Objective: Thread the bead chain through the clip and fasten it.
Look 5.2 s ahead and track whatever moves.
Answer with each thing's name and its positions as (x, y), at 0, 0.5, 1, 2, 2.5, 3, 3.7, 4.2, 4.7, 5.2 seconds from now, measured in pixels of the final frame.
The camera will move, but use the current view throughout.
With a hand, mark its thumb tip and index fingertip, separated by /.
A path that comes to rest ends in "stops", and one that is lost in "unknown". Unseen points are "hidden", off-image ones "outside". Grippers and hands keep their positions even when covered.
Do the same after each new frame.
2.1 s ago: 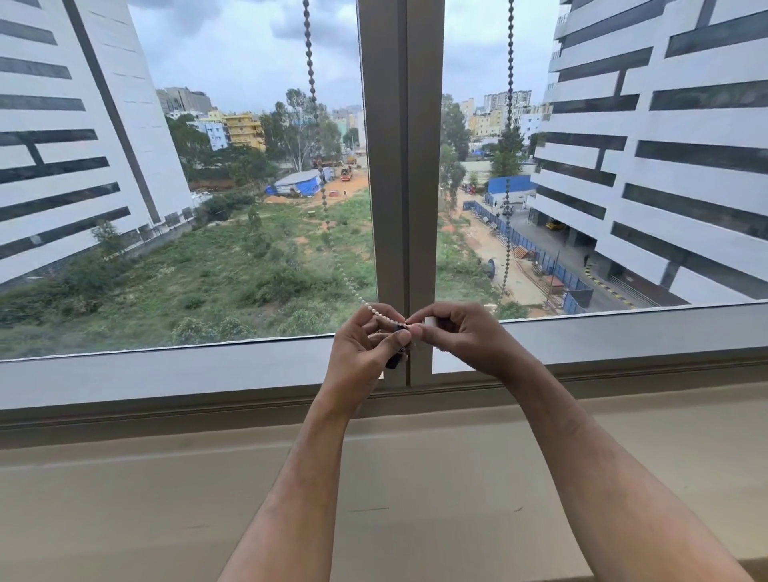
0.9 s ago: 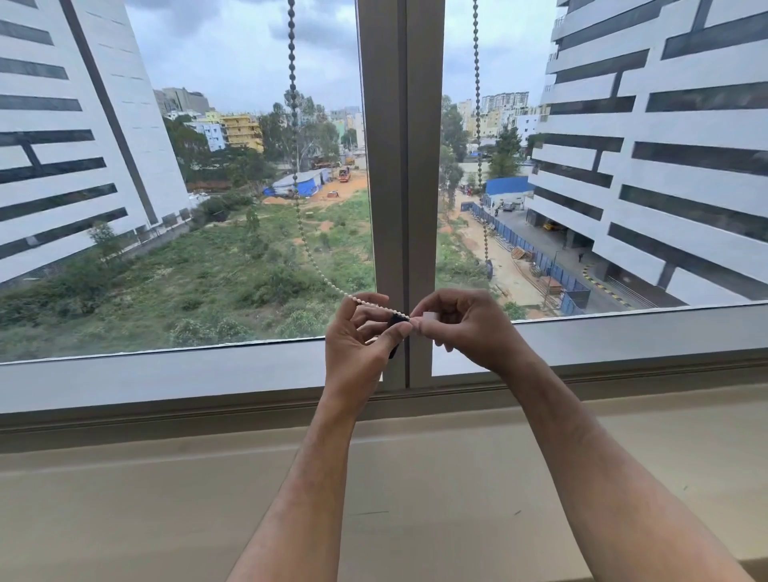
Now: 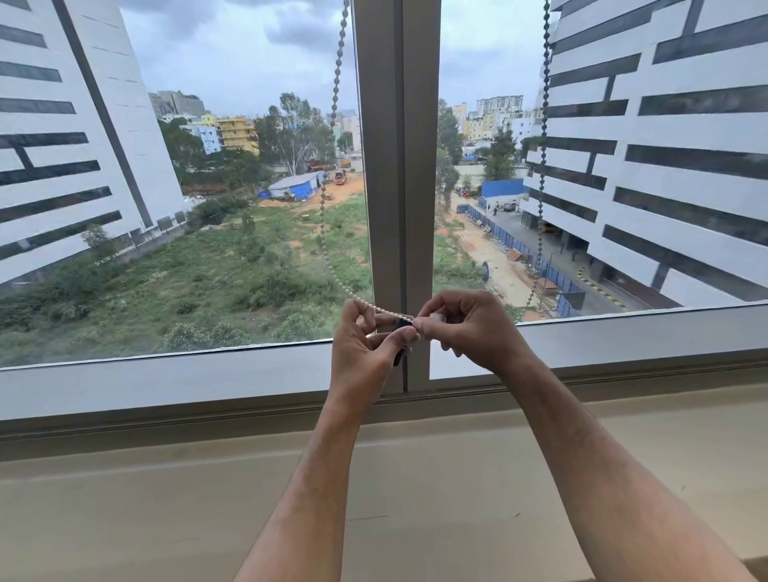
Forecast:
white bead chain: (404, 317) (406, 315) (411, 314) (412, 314) (412, 313) (407, 306) (407, 307) (405, 307) (406, 307) (409, 299)
black chain clip body: (401, 340) (400, 328) (404, 324) (404, 329) (405, 327) (406, 320) (407, 327) (405, 325) (406, 319) (396, 317)
small white clip cap: hidden hidden (430, 303) (416, 303) (417, 305) (413, 301) (416, 303) (417, 301) (414, 300) (418, 292)
left hand: (411, 331)/(379, 322) (414, 328)/(400, 303) (422, 324)/(405, 308) (420, 329)/(402, 307) (423, 329)/(401, 305) (425, 324)/(405, 301) (425, 318)/(408, 301) (431, 327)/(405, 301) (428, 321)/(410, 301) (420, 305)/(410, 290)
right hand: (419, 325)/(424, 326) (419, 322)/(419, 323) (428, 326)/(434, 300) (425, 317)/(417, 289) (426, 315)/(418, 294) (411, 303)/(422, 304) (427, 311)/(417, 296) (416, 310)/(421, 305) (423, 309)/(419, 298) (424, 301)/(420, 295)

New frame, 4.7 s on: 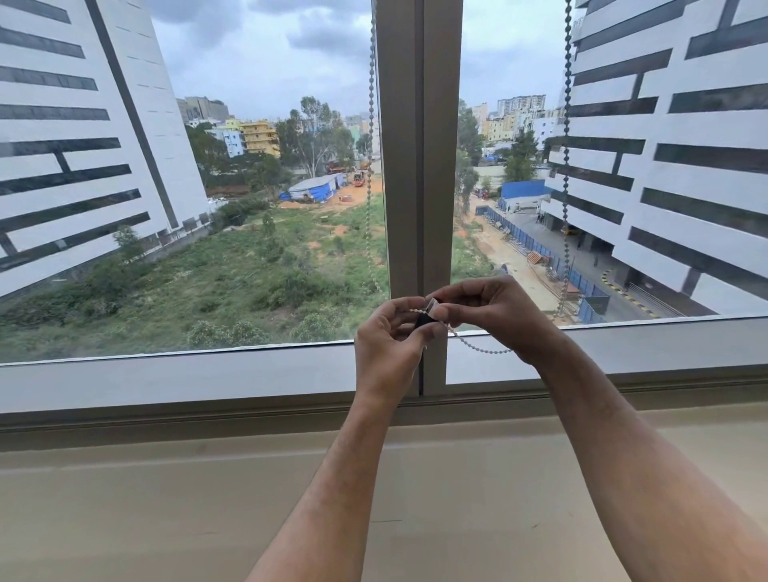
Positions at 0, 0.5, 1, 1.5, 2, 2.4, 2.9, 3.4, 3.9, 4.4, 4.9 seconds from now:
white bead chain: (422, 312) (425, 303) (424, 303) (425, 303) (426, 301) (426, 302) (430, 304) (439, 313) stops
left hand: (444, 326)/(427, 305) (436, 310)/(426, 295) (435, 319)/(421, 289) (435, 326)/(425, 295) (442, 327)/(424, 291) (443, 327)/(427, 290) (446, 324)/(434, 294) (434, 310)/(436, 293) (429, 311)/(430, 291) (432, 318)/(430, 295) (425, 314)/(427, 290)
right hand: (440, 314)/(435, 302) (441, 306)/(437, 299) (446, 317)/(435, 296) (449, 313)/(432, 285) (441, 305)/(440, 299) (445, 309)/(440, 298) (449, 306)/(441, 295) (445, 298)/(430, 284) (439, 296)/(431, 289) (436, 298)/(433, 295) (437, 295)/(427, 285)

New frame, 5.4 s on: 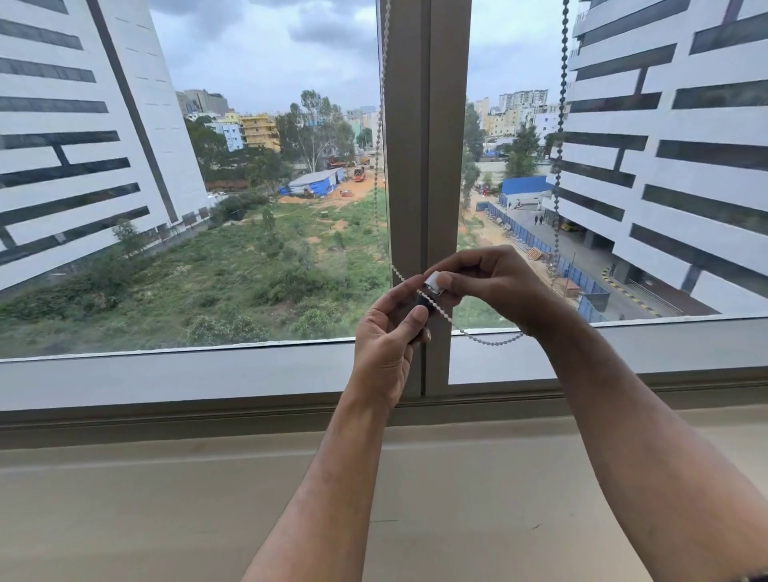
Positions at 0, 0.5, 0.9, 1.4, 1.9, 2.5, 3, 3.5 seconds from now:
white bead chain: (434, 305) (436, 308) (436, 310) (439, 315) (437, 314) (442, 317) (443, 347) (429, 372)
black chain clip body: (415, 312) (415, 313) (415, 316) (416, 318) (415, 319) (424, 332) (428, 363) (420, 395)
small white clip cap: (433, 283) (433, 290) (431, 292) (433, 297) (432, 302) (433, 303) (435, 336) (422, 369)
left hand: (425, 312)/(424, 284) (427, 314)/(424, 284) (425, 315)/(424, 285) (431, 317)/(430, 289) (431, 317)/(432, 289) (429, 315)/(414, 296) (436, 348)/(430, 327) (425, 381)/(425, 370)
right hand: (442, 283)/(432, 276) (443, 293)/(434, 281) (441, 295)/(433, 282) (444, 301)/(432, 280) (439, 303)/(436, 298) (437, 306)/(428, 295) (431, 324)/(421, 304) (470, 304)/(499, 292)

